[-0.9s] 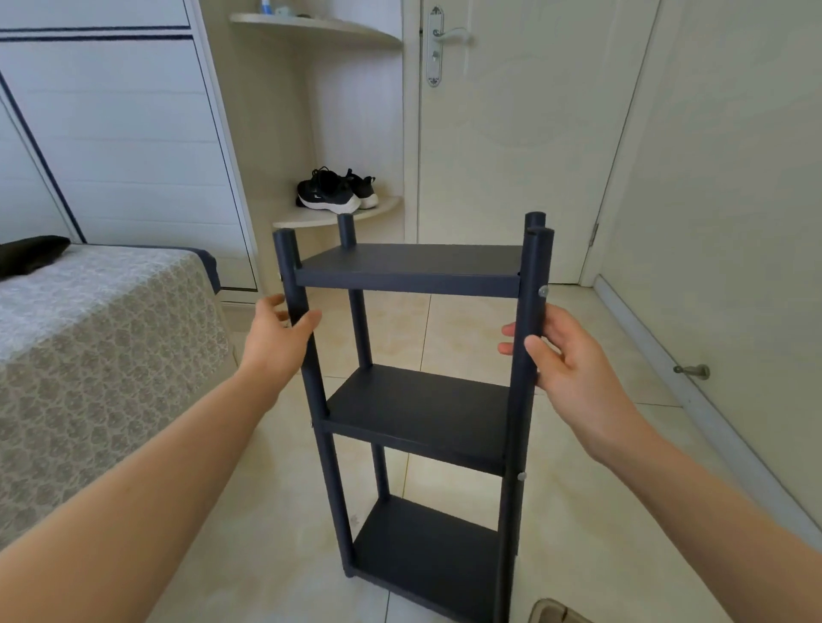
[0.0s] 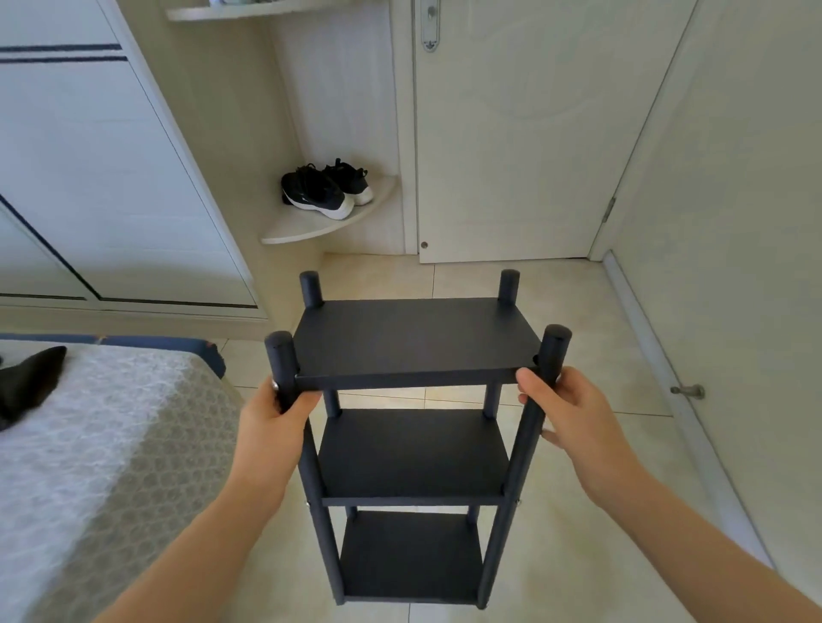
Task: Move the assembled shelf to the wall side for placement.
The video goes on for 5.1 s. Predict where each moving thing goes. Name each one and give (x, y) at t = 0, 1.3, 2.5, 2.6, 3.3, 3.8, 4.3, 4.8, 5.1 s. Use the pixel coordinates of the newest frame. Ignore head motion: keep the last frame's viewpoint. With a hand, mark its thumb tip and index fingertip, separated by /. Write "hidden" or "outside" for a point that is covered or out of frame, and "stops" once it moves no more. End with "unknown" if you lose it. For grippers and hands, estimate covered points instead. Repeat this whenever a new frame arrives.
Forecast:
black three-tier shelf: (415, 430) (357, 297) (671, 91) (697, 84) outside outside (814, 319) (793, 324) (790, 329)
left hand: (310, 392)/(309, 390) (27, 230)/(29, 241) (579, 72)/(562, 82) (614, 58)/(588, 80) (728, 168)/(700, 192) (743, 253)/(742, 256) (719, 272)/(720, 272) (758, 272)/(750, 278) (781, 277)/(763, 283)
right hand: (516, 366)/(523, 382) outside outside outside outside outside outside outside outside

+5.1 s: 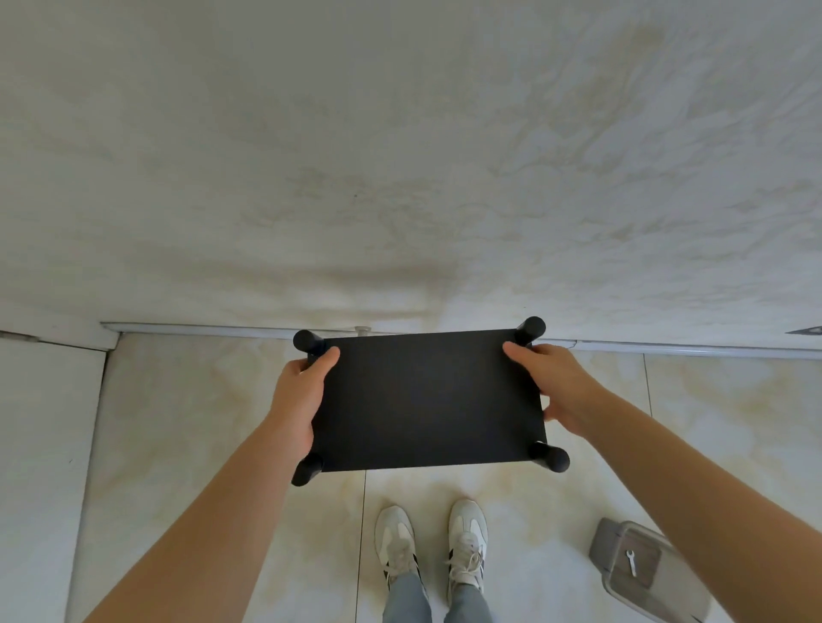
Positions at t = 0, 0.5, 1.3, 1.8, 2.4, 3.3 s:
black three-tier shelf: (428, 399) (429, 358) (431, 330) (430, 333) (429, 336) (432, 328)
left hand: (333, 349)/(331, 363) (340, 314)/(329, 315) (347, 295)/(335, 293) (342, 295)/(336, 296) (313, 350)/(320, 344) (338, 363)/(326, 344)
right hand: (506, 344)/(507, 355) (504, 319)/(518, 320) (504, 290)/(519, 293) (503, 296)/(509, 303) (530, 322)/(531, 323) (532, 375)/(540, 350)

